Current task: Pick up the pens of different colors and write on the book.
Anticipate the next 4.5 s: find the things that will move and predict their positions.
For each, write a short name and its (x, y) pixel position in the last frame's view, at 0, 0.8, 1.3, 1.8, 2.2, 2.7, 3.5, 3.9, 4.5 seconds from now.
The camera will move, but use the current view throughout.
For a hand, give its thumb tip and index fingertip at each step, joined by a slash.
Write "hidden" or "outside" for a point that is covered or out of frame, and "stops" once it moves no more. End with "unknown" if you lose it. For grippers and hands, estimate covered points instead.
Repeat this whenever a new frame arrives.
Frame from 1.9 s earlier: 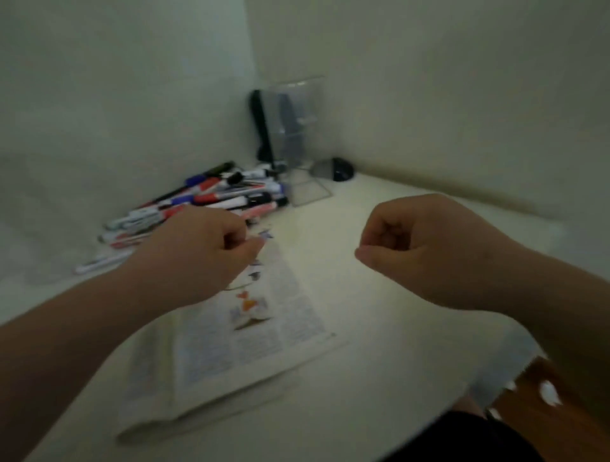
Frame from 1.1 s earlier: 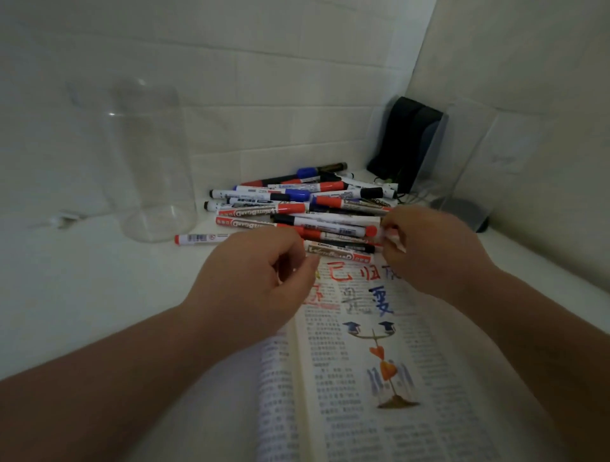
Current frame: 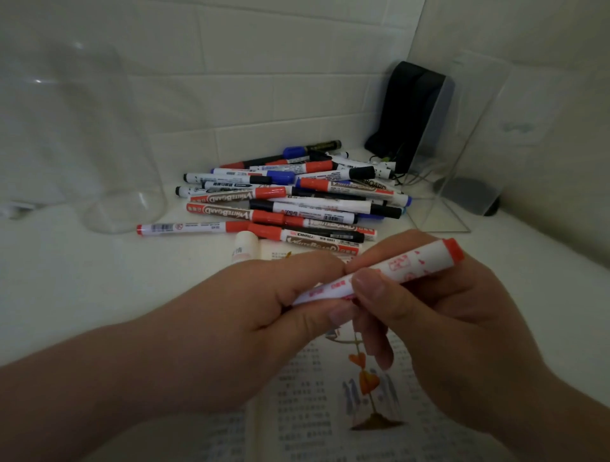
white marker with red end and pink print: (381, 272) (481, 220) (453, 246) (458, 243) (451, 243) (452, 247) (422, 256) (394, 267) (325, 300)
short black marker cap: hidden (288, 273) (277, 260) (285, 261) (286, 263) (286, 262) (306, 268) (297, 266) (250, 273)
left hand: (354, 300)/(361, 305) (289, 341)/(323, 309) (293, 280)/(294, 224) (307, 287)/(303, 245) (302, 279)/(304, 245) (301, 279)/(310, 242) (318, 278)/(333, 256) (323, 279)/(329, 248) (268, 192)/(283, 297)
right hand: (367, 272)/(349, 276) (456, 198)/(465, 226) (408, 270)/(412, 269) (413, 266)/(420, 270) (403, 255)/(412, 261) (404, 268)/(418, 272) (387, 264)/(403, 259) (383, 283)/(365, 253) (314, 313)/(321, 320)

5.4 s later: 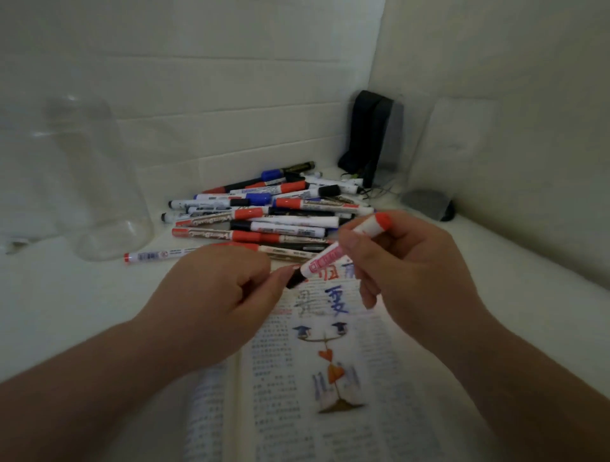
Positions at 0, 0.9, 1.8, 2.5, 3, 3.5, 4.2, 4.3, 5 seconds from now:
white marker with red end and pink print: (345, 245) outside hidden hidden hidden hidden hidden hidden hidden
red whiteboard marker: (286, 253) (286, 253) (286, 253) (289, 258) (313, 217) (369, 238) (398, 254) stops
red marker cap: hidden hidden hidden (251, 252) (259, 266) (273, 292) (279, 303) stops
left hand: (294, 268)/(246, 300) outside (266, 275)/(215, 299) (255, 265)/(252, 246) (275, 251)/(296, 263) (323, 291)/(333, 257) (302, 301)/(308, 274) (302, 304)/(309, 276) (303, 306)/(305, 279)
right hand: (341, 233)/(341, 241) outside (346, 309)/(373, 319) (296, 268)/(302, 259) (298, 215)/(320, 215) (351, 232)/(348, 243) (365, 266)/(366, 269) stops

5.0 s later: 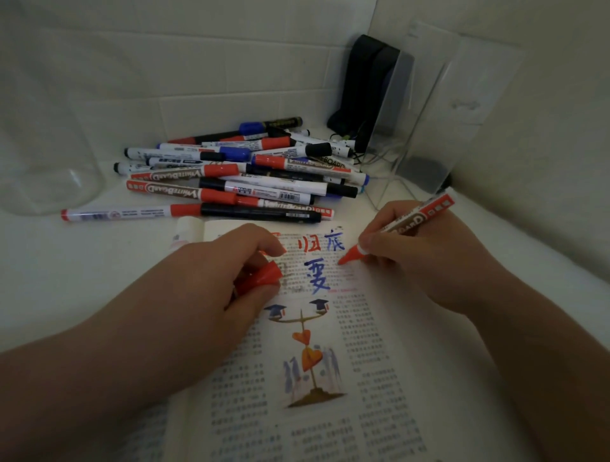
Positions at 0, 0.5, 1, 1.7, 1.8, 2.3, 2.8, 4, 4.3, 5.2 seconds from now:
red whiteboard marker: (397, 228) (400, 231) (393, 222) (320, 241) (333, 243) (292, 274) (324, 227) outside hidden hidden
red marker cap: (258, 279) (257, 279) (263, 270) (254, 250) (240, 246) (219, 253) (244, 237) outside hidden hidden
white paint marker: (284, 185) (284, 185) (284, 185) (284, 185) (284, 185) (284, 185) (284, 185) hidden hidden (261, 184)
left hand: (287, 283)/(292, 251) (290, 282)/(293, 259) (295, 282)/(285, 263) (269, 253)/(287, 253) (279, 236)/(270, 266) (235, 184)/(198, 287) (278, 247)/(276, 232) outside outside (205, 217)/(194, 216)
right hand: (360, 240)/(364, 244) (362, 245)/(367, 249) (339, 236)/(351, 231) (368, 228)/(323, 219) (334, 249)/(337, 237) (277, 284)/(295, 277) (330, 234)/(324, 228) outside outside (261, 191)/(258, 179)

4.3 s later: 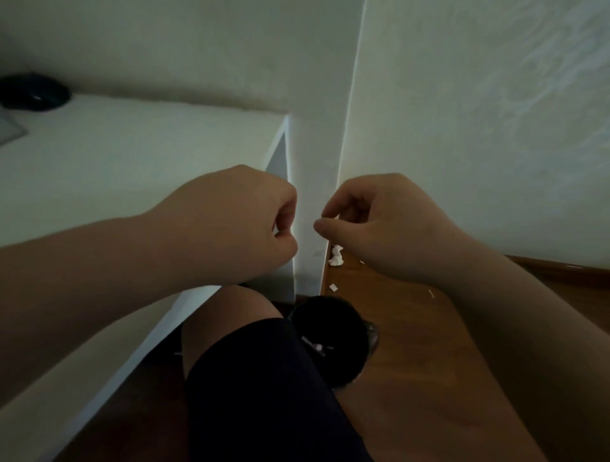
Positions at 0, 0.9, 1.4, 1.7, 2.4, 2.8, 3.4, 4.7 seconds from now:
left hand: (291, 229)/(285, 229) outside outside outside outside outside outside outside
right hand: (314, 218)/(323, 218) outside outside outside outside outside outside outside

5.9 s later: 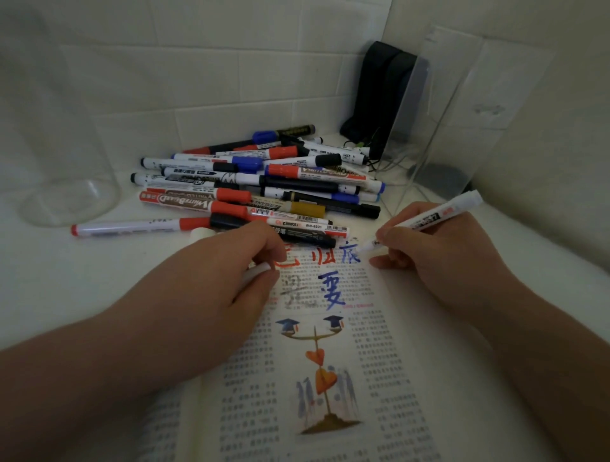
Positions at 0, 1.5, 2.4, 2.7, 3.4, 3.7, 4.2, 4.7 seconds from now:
white paint marker: (419, 222) (416, 236) (368, 251) (362, 221) (460, 165) (460, 171) (481, 145) (457, 143)
white marker cap: (255, 274) (279, 254) (281, 264) (309, 266) (437, 208) (440, 199) (451, 157) hidden
clear plastic box with hinged lid: (431, 124) (431, 124) (431, 124) (431, 124) (433, 118) (442, 128) (463, 116) (463, 109)
left hand: (286, 269)/(288, 262) (299, 272)/(298, 232) (313, 261)/(281, 286) (341, 271)/(294, 283) (515, 46)/outside (517, 85)/(483, 4) outside outside
right hand: (377, 231)/(382, 236) (380, 258)/(365, 243) (375, 228)/(356, 256) (334, 230)/(323, 235) (466, 142)/(466, 170) (465, 148)/(464, 181) (483, 122)/(488, 116) (466, 126)/(455, 139)

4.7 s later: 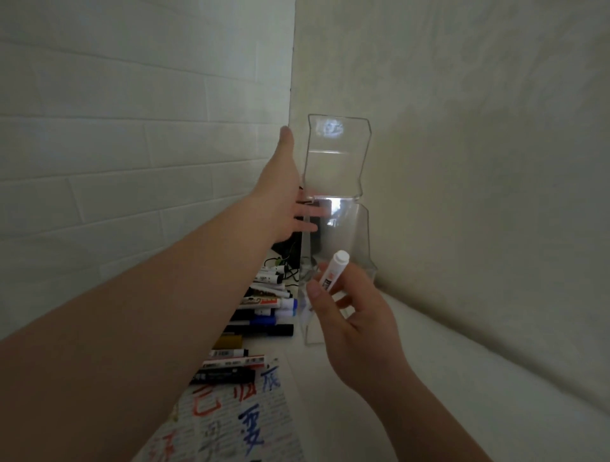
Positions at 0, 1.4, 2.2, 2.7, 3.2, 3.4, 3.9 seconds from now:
clear plastic box with hinged lid: (335, 243) (323, 267) stops
black marker: (225, 377) (235, 371) (252, 367) (257, 364) (271, 372) (333, 336) (319, 355)
long black marker cap: hidden hidden (176, 426) (159, 435) (148, 450) (169, 425) (166, 420)
left hand: (293, 127)/(315, 177) (215, 373)/(220, 358) (203, 421)/(230, 400) (204, 426)/(217, 411) (197, 436)/(229, 391) (195, 441)/(209, 382) (182, 410)/(208, 376)
right hand: (314, 283)/(314, 287) (233, 385)/(231, 366) (200, 403)/(195, 411) (199, 402)/(189, 399) (208, 408)/(207, 403) (301, 354)/(288, 355) (281, 394)/(283, 387)

